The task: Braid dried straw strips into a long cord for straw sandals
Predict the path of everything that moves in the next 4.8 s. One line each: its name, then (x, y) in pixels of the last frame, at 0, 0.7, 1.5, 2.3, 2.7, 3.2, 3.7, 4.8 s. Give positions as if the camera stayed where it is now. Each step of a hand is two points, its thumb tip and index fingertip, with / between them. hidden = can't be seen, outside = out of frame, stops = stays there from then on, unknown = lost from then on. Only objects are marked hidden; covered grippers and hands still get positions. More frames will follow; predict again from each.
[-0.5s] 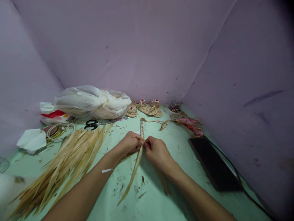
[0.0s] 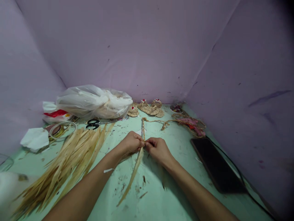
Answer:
right hand: (147, 144)/(143, 148) (147, 143)/(147, 146) (145, 144)/(144, 146) (149, 144)/(147, 148) (147, 144)/(148, 148) (144, 142)/(149, 143) stops

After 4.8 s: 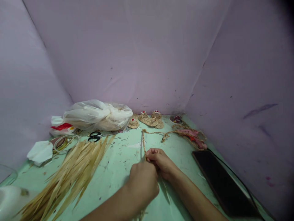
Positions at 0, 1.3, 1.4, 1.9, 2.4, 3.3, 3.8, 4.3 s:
right hand: (146, 156)/(147, 157) (145, 155)/(146, 157) (145, 156)/(146, 157) (146, 161)/(145, 162) (147, 166)/(146, 170) (145, 162)/(146, 166) (145, 162)/(145, 164) (145, 162)/(146, 162)

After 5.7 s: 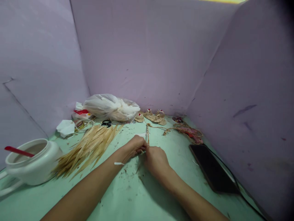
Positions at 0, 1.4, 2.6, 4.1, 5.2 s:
braided straw cord: (148, 141) (147, 142) (148, 141) (148, 134) (147, 143)
left hand: (147, 148)/(145, 145) (158, 163)/(159, 163) (147, 149)/(146, 148) (149, 149)/(147, 151) (146, 151)/(145, 150)
right hand: (149, 156)/(146, 156) (149, 147)/(149, 147) (150, 158)/(147, 157) (148, 149)/(149, 148) (146, 161)/(144, 160)

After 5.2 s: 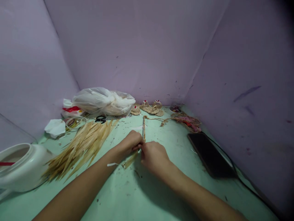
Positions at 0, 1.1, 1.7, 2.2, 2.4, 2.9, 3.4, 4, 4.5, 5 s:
braided straw cord: (144, 137) (143, 136) (142, 134) (142, 133) (142, 135) (143, 137) (143, 137) (141, 136) (141, 134) (141, 127)
right hand: (144, 155)/(142, 154) (144, 144)/(143, 144) (144, 144)/(145, 145) (144, 143)/(146, 144) (144, 143)/(146, 143) (146, 145)/(145, 146) (145, 153)/(143, 154) (142, 143)/(144, 146) (144, 145)/(145, 146) (142, 143)/(145, 145)

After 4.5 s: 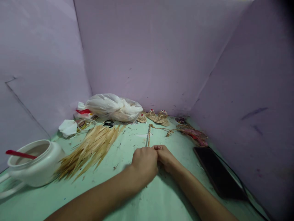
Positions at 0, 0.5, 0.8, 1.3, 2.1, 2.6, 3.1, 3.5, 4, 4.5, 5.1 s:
braided straw cord: (148, 142) (150, 135) (149, 144) (151, 146) (150, 146) (149, 147) (151, 142) (151, 146) stops
right hand: (150, 154)/(152, 155) (149, 151)/(152, 153) (149, 151)/(152, 153) (156, 158)/(154, 159) (155, 150)/(153, 152) (151, 156)/(154, 158) (152, 157)/(153, 157) (152, 157)/(152, 157) (154, 160)/(153, 162) (156, 149)/(156, 153) (155, 158)/(153, 157)

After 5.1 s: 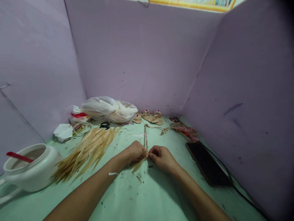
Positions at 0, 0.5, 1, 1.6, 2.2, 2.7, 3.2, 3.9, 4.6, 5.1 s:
single dried straw strip: hidden hidden hidden hidden hidden hidden hidden hidden (99, 148) (107, 133)
left hand: (146, 156)/(144, 157) (142, 157)/(141, 160) (146, 150)/(144, 155) (144, 158)/(144, 158) (148, 156)/(145, 157) (143, 159)/(141, 162) (104, 133)/(103, 132) (104, 137)/(105, 138) (111, 135)/(113, 136) (111, 122)/(110, 122)

